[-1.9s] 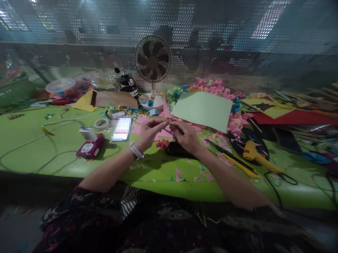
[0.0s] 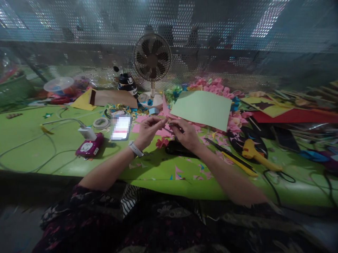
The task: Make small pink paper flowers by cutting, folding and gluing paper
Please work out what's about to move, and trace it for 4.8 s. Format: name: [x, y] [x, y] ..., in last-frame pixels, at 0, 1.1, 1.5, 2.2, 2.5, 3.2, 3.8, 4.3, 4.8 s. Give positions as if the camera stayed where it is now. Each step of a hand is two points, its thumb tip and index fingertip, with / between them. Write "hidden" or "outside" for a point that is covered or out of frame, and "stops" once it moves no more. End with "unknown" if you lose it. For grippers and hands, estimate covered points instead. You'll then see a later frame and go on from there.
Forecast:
small curled pink paper petal piece: [168, 120] [170, 122] [167, 120] [169, 122] [169, 125] [169, 127] [168, 122] [167, 127] [164, 127]
thin blue-handled tool: [178, 128] hidden hidden [180, 129] [180, 129] [180, 130] [183, 125] [208, 143] [200, 145]
left hand: [167, 121]/[164, 123] [169, 124]/[169, 123] [167, 120]/[165, 120] [168, 126]/[168, 123] [170, 127]/[169, 126] [171, 132]/[169, 126] [168, 125]/[166, 122] [167, 126]/[166, 124] [165, 126]/[165, 123]
right hand: [170, 126]/[167, 124] [172, 128]/[168, 126] [171, 127]/[169, 127] [173, 130]/[168, 122] [173, 129]/[168, 122] [173, 130]/[168, 126] [177, 126]/[175, 122] [194, 141]/[202, 141] [183, 132]/[181, 134]

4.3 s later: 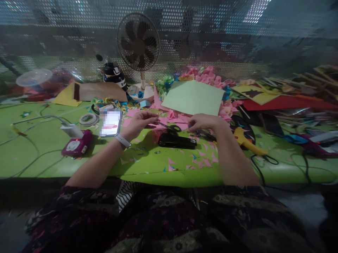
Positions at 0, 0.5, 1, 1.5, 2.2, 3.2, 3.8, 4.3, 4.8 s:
yellow hot glue gun: [245, 141] [245, 141] [245, 141] [245, 141] [245, 141] [260, 128] [182, 116] [182, 118] [181, 119]
pink paper flower: [156, 136] [156, 136] [157, 137] [168, 117] [172, 116] [172, 116] hidden hidden hidden
small curled pink paper petal piece: [158, 119] [155, 120] [151, 123] [157, 122] [159, 121] [159, 122] [158, 116] stops
thin blue-handled tool: [200, 133] [191, 135] stops
left hand: [158, 118]/[157, 117] [156, 118]/[157, 116] [151, 116]/[154, 118] [160, 124]/[160, 118] [161, 121]/[157, 123] [162, 121]/[158, 124] [159, 117]/[154, 119] [162, 119]/[158, 120] [162, 120]/[158, 120]
right hand: [186, 133]/[194, 132] [175, 124]/[174, 126] [162, 132]/[160, 134] [169, 122]/[170, 121] [183, 121]/[182, 121] [250, 135]/[252, 131] [173, 122]/[173, 116] [174, 126]/[175, 120] [174, 125]/[176, 122]

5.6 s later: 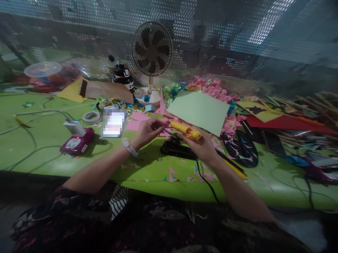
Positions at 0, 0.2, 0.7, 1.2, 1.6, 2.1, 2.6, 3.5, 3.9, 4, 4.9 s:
yellow hot glue gun: [187, 131] [188, 132] [187, 132] [187, 132] [188, 131] [187, 133] [226, 139] [241, 153] stops
left hand: [167, 128]/[164, 126] [167, 128]/[164, 127] [167, 128]/[165, 126] [167, 128]/[164, 126] [167, 128]/[164, 127] [167, 127]/[164, 127] [166, 126]/[162, 125] [163, 118]/[165, 122] [160, 120]/[163, 121] [161, 121]/[163, 122] [166, 121]/[164, 123]
right hand: [178, 136]/[182, 134] [179, 136]/[182, 133] [179, 136]/[181, 133] [179, 136]/[183, 134] [180, 135]/[183, 134] [179, 137]/[181, 133] [216, 143]/[222, 141] [220, 142]/[220, 138] [163, 132]/[161, 131] [161, 132]/[159, 132] [173, 126]/[173, 127]

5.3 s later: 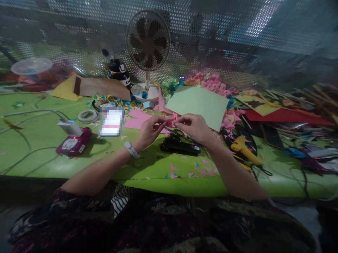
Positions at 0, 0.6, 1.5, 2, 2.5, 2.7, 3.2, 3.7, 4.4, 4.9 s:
left hand: [169, 123]/[169, 122] [170, 125]/[169, 124] [171, 127]/[170, 126] [170, 126]/[170, 125] [166, 120]/[165, 120] [166, 118]/[164, 117] [170, 125]/[169, 118] [170, 124]/[168, 119] [170, 124]/[168, 117] [166, 123]/[163, 121]
right hand: [174, 124]/[174, 125] [175, 124]/[176, 127] [175, 124]/[176, 127] [174, 122]/[179, 122] [175, 121]/[178, 119] [173, 123]/[175, 122] [173, 124]/[173, 125] [172, 124]/[172, 126] [172, 124]/[172, 125] [174, 119]/[172, 119]

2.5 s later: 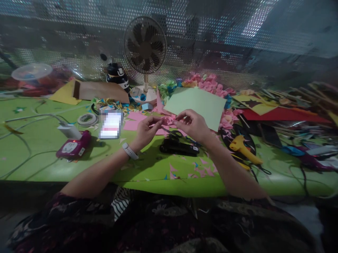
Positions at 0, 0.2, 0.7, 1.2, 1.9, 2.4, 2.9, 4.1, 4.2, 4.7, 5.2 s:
light green paper sheet: [197, 105] [197, 105] [197, 105] [197, 105] [197, 105] [197, 105] [197, 105] [197, 105] [196, 102] [204, 98] [238, 1]
pink paper flower: [170, 120] [169, 120] [170, 122] [170, 122] [170, 121] [167, 117] [166, 116] hidden hidden [159, 89] [159, 89]
left hand: [164, 121]/[163, 121] [163, 120]/[162, 119] [168, 126]/[167, 120] [168, 126]/[166, 120] [168, 125]/[166, 118] [164, 125]/[161, 122] [163, 124]/[163, 120] [162, 127]/[166, 125] stops
right hand: [173, 122]/[176, 120] [171, 124]/[173, 124] [171, 125]/[171, 126] [170, 125]/[171, 127] [170, 125]/[170, 127] [172, 121]/[170, 120] [171, 122]/[167, 122] [171, 92]/[173, 86] [172, 107]/[171, 95] [197, 105]/[195, 104] [219, 68]/[211, 67]

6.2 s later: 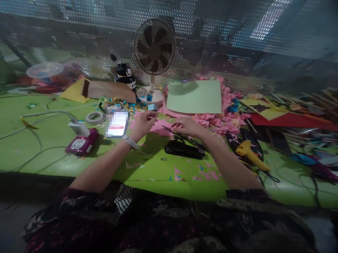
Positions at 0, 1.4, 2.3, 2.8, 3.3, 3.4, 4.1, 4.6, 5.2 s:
wide pink paper strip: [158, 126] [156, 122] [160, 111] [159, 119] [157, 112] [158, 113] [171, 120] [168, 122] [163, 118]
left hand: [156, 118]/[159, 116] [152, 116]/[155, 113] [148, 102]/[152, 108] [158, 111]/[158, 112] [160, 107]/[164, 109] [159, 107]/[164, 109] [167, 118]/[166, 118] [165, 116]/[165, 116] [163, 114]/[162, 116]
right hand: [173, 129]/[171, 128] [156, 125]/[159, 121] [160, 102]/[166, 104] [166, 133]/[160, 132] [167, 125]/[170, 130] [168, 124]/[170, 131] [176, 122]/[175, 127] [171, 122]/[174, 115] [181, 114]/[182, 107]

